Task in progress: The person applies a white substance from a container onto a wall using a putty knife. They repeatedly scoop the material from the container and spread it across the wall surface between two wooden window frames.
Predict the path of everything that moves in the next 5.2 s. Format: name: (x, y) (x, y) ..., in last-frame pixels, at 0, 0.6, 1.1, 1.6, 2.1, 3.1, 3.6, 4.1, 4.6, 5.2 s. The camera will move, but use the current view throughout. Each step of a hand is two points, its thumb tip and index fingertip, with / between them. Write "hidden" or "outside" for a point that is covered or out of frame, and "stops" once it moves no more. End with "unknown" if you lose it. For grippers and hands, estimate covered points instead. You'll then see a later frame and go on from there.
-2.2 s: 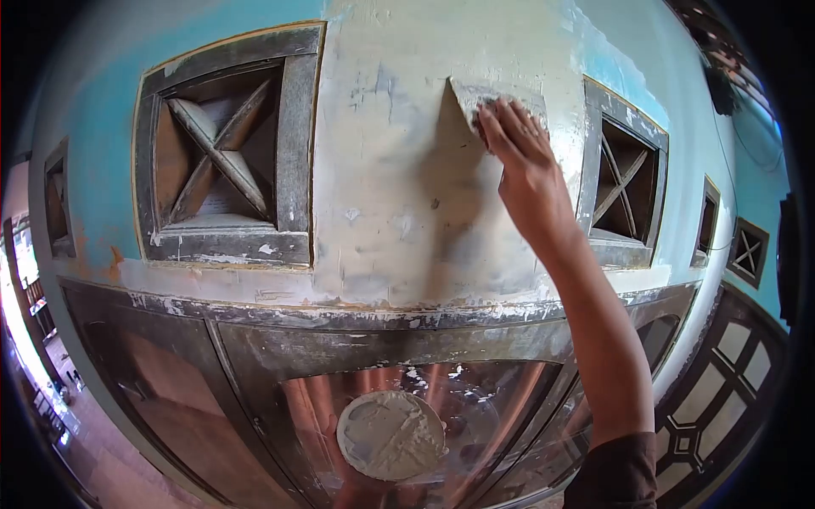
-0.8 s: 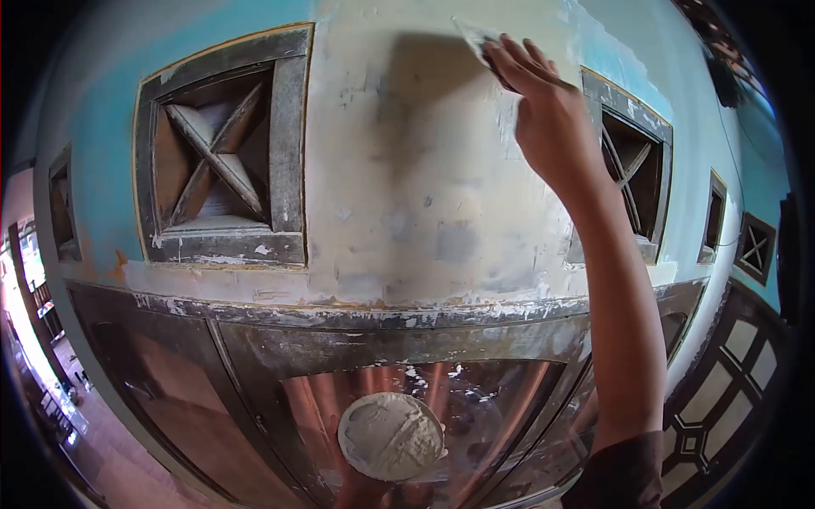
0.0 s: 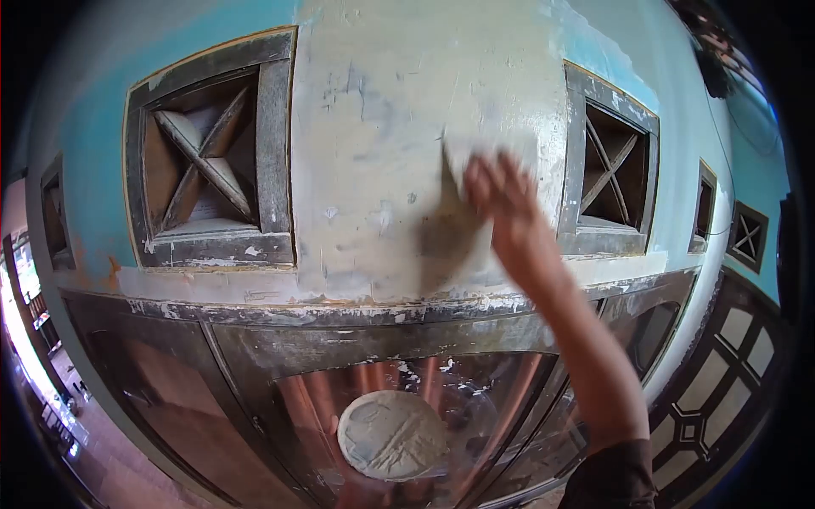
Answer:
flat putty scraper: (490, 165) (484, 127) (528, 150) (520, 119) (442, 295) (511, 110) (507, 312) (458, 70) (487, 131) (472, 365)
round putty container: (392, 435) (396, 429) (400, 428) (382, 430) (363, 434) (378, 428) (392, 427) (371, 423) (316, 433) (361, 428)
left hand: (328, 423)/(378, 399) (335, 416)/(385, 393) (345, 417)/(389, 395) (319, 422)/(368, 397) (299, 425)/(344, 400) (307, 420)/(355, 390) (327, 414)/(382, 388) (302, 414)/(354, 379) (255, 430)/(296, 399) (297, 420)/(344, 390)
right hand: (508, 214)/(472, 170) (502, 172)/(466, 126) (547, 197)/(523, 147) (563, 171)/(530, 112) (450, 342)/(426, 303) (530, 151)/(507, 108) (520, 357)/(499, 322) (442, 101)/(429, 70) (514, 190)/(469, 130) (490, 410)/(466, 379)

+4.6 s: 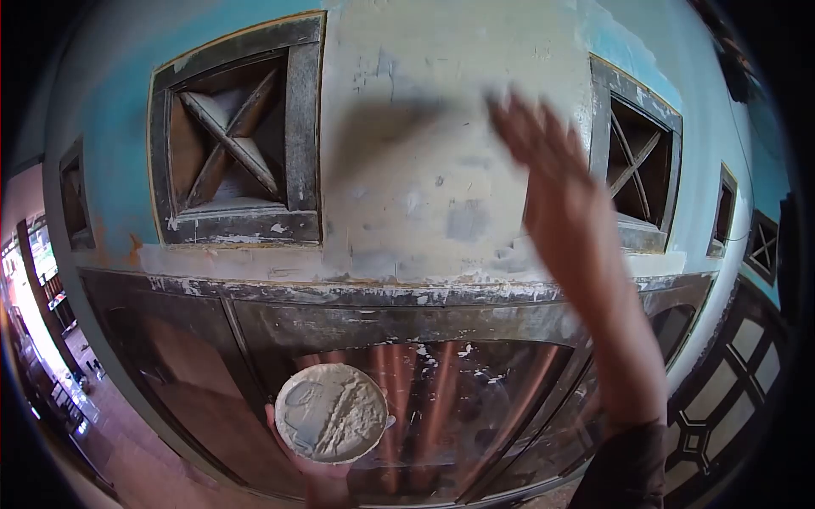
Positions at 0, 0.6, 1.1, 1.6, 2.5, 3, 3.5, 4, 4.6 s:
flat putty scraper: (516, 117) (490, 351) (551, 417) (524, 435) (533, 430) (564, 397) (563, 390) (579, 382) (635, 283)
round putty container: (331, 412) (377, 408) (467, 422) (489, 429) (499, 427) (503, 427) (517, 425) (524, 421) (533, 416)
left hand: (270, 407)/(314, 377) (313, 398)/(362, 370) (411, 406)/(461, 387) (442, 419)/(482, 398) (453, 418)/(494, 399) (456, 417)/(495, 400) (470, 412)/(512, 396) (480, 408)/(517, 391) (492, 399)/(540, 385)
right hand: (540, 176)/(498, 115) (505, 398)/(484, 365) (568, 419)/(564, 406) (546, 461)/(528, 448) (553, 453)/(538, 441) (578, 405)/(574, 395) (579, 393)/(570, 381) (587, 394)/(580, 383) (626, 305)/(631, 290)

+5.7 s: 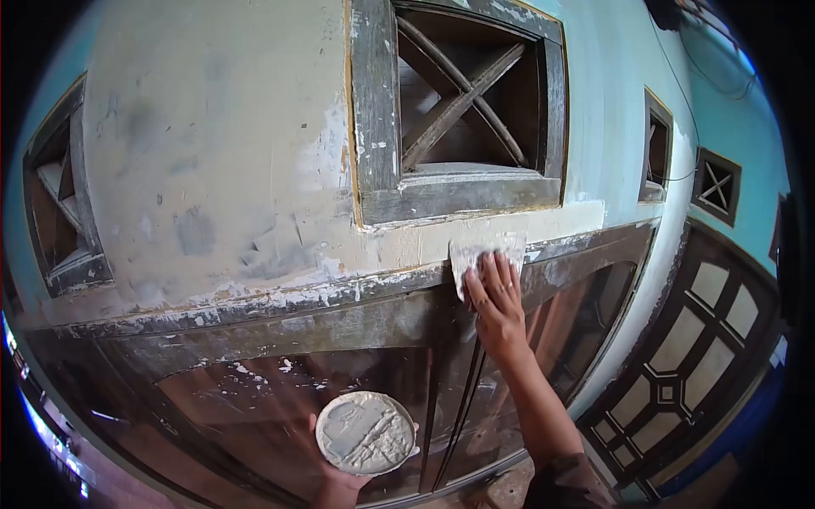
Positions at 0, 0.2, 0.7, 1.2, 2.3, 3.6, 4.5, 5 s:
flat putty scraper: (486, 261) (498, 264) (480, 245) (475, 246) (494, 280) (521, 265) (553, 258) (546, 259)
right hand: (479, 297)/(467, 271) (489, 301)/(481, 277) (480, 288)/(468, 261) (472, 287)/(459, 258) (489, 312)/(479, 292) (520, 294)/(513, 275) (547, 282)/(545, 267) (543, 289)/(539, 263)

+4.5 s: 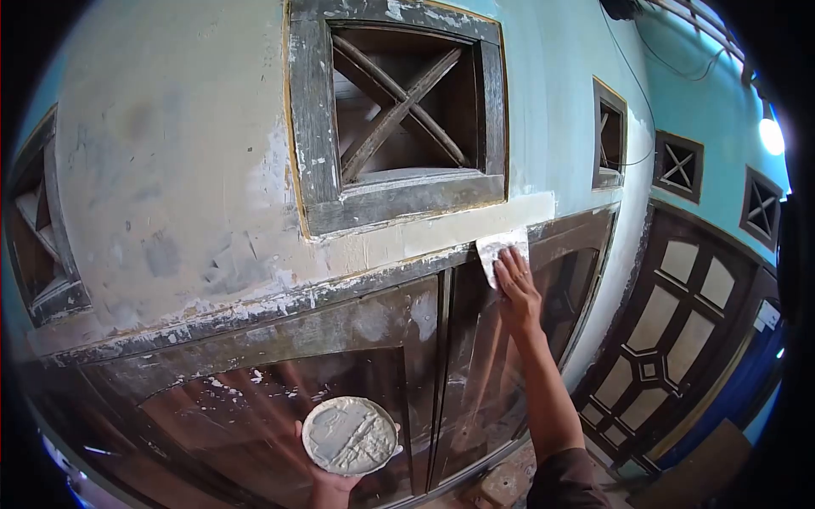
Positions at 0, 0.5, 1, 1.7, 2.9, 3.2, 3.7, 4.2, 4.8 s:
flat putty scraper: (503, 252) (495, 253) (452, 236) (439, 278) (294, 471) (289, 469) (288, 468) (289, 449) (303, 443)
round putty container: (349, 436) (341, 437) (326, 437) (273, 435) (290, 461) (286, 460) stops
left hand: (295, 423)/(350, 402) (287, 423)/(348, 403) (274, 426)/(327, 403) (222, 417)/(279, 399) (242, 445)/(285, 432) (239, 444)/(277, 431) (236, 444)/(272, 431) (240, 445)/(270, 432) (236, 444)/(260, 432)
right hand: (500, 275)/(496, 261) (495, 282)/(486, 258) (457, 272)/(445, 245) (447, 309)/(429, 286) (325, 501)/(290, 477) (316, 496)/(286, 473) (313, 490)/(284, 472) (323, 465)/(287, 452) (321, 455)/(311, 446)

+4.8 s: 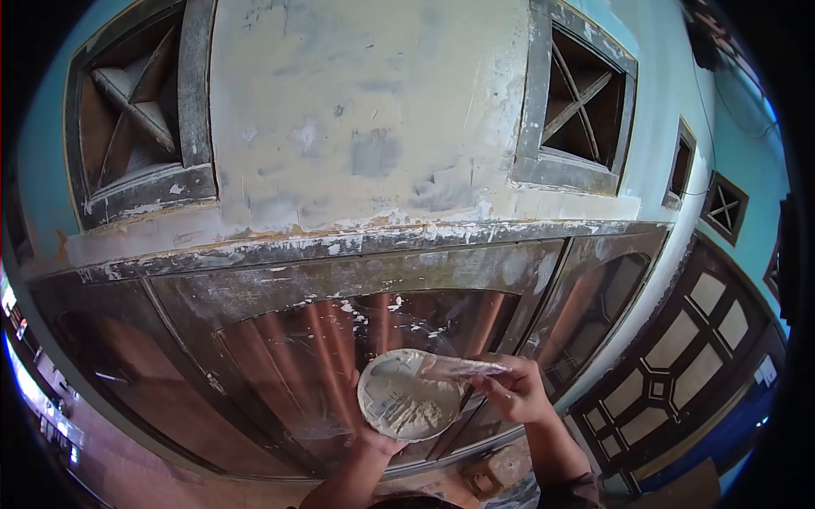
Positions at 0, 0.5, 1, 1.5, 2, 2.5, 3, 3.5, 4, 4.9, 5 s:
flat putty scraper: (461, 368) (474, 305) (464, 206) (461, 242) (455, 245) (468, 238) (475, 230) (475, 219) (498, 210) (495, 201) (479, 200)
round putty container: (409, 394) (403, 389) (380, 392) (375, 394) (371, 396) (366, 403) (362, 404) (352, 407) (357, 405) (364, 403) (365, 403)
left hand: (351, 377)/(393, 362) (347, 364)/(396, 350) (322, 369)/(381, 353) unknown
right hand: (480, 379)/(469, 371) (484, 332)/(481, 303) (458, 253)/(448, 211) (456, 282)/(447, 247) (450, 286)/(441, 248) (469, 281)/(460, 239) (469, 284)/(458, 236) (472, 273)/(460, 223) (498, 261)/(489, 211) (495, 251)/(485, 203) (478, 252)/(466, 208)

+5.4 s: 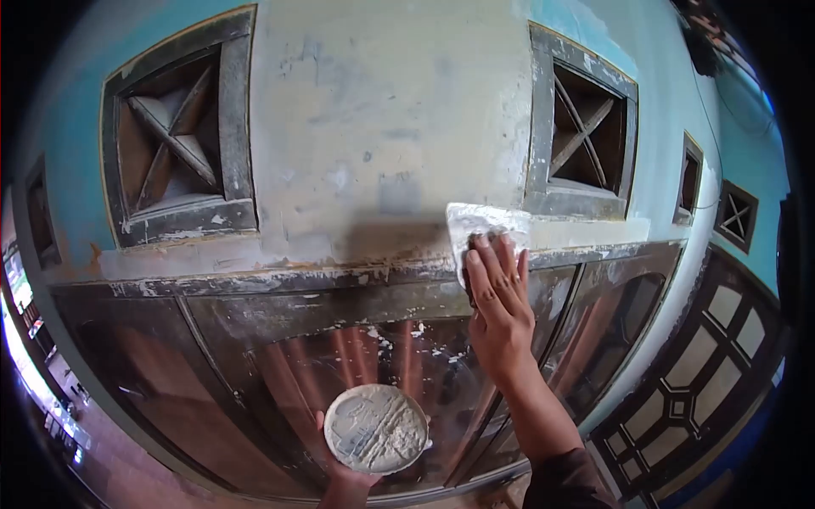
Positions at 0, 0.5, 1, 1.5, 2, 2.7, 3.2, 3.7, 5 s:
flat putty scraper: (486, 237) (469, 273) (493, 261) (512, 256) (529, 244) (536, 278) (547, 305) (519, 400) (529, 357)
round putty container: (376, 429) (373, 429) (371, 429) (385, 426) (397, 425) (419, 423) (452, 409) (488, 403) (500, 410)
right hand: (483, 290)/(464, 247) (463, 318)/(450, 284) (491, 304)/(477, 268) (507, 299)/(497, 262) (529, 288)/(521, 249) (535, 307)/(529, 282) (548, 334)/(548, 310) (538, 425)/(525, 406) (540, 370)/(541, 354)

